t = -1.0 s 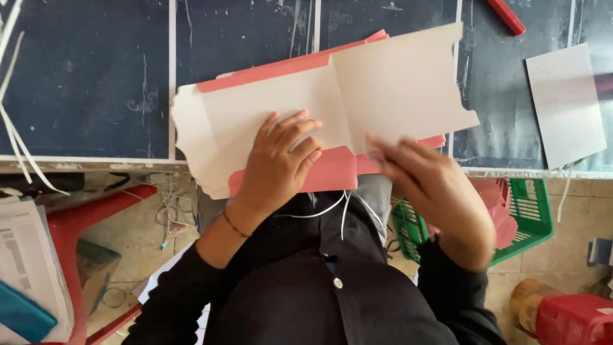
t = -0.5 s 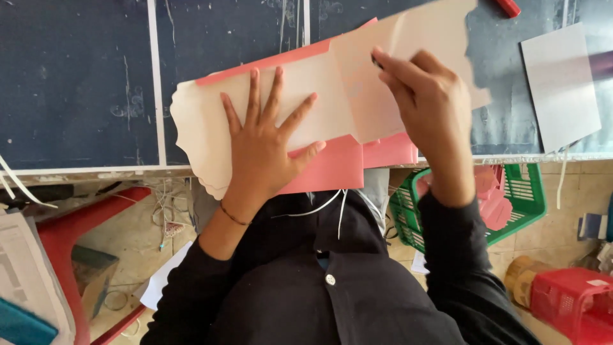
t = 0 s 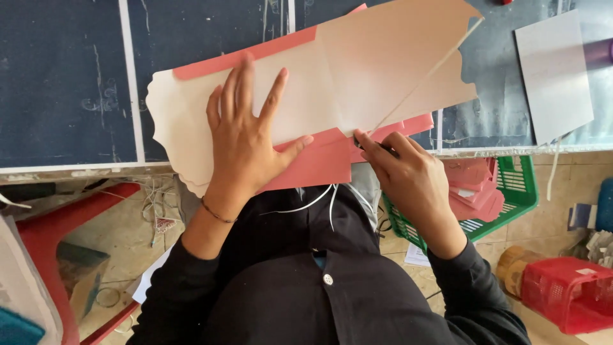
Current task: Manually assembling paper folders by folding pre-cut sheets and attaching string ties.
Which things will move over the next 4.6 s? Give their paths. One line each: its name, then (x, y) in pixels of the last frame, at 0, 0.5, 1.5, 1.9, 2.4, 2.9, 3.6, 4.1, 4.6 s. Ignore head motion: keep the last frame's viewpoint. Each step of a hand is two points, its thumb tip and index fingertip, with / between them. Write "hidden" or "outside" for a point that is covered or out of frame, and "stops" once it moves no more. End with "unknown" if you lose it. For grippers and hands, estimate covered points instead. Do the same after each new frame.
pink and white pre-cut folder sheet: (328, 88) (329, 83) (330, 83) (329, 83) (332, 84) (331, 83) (346, 82) (282, 95) (281, 101)
small dark cutter knife: (378, 148) (439, 118) (580, 48) (583, 157) (518, 48) (555, 117) (443, 130) (338, 86) (327, 90)
thin white tape backing strip: (426, 75) (456, 51) outside (465, 52) (465, 52) hidden hidden hidden hidden
thin white tape backing strip: hidden hidden (516, 54) (511, 160) hidden hidden hidden hidden hidden
left hand: (312, 135)/(284, 71) (314, 139)/(285, 72) (312, 139)/(284, 73) (310, 137)/(283, 72) (313, 140)/(286, 72) (310, 139)/(282, 72) (320, 139)/(296, 72) (227, 111)/(248, 89) (252, 114)/(240, 124)

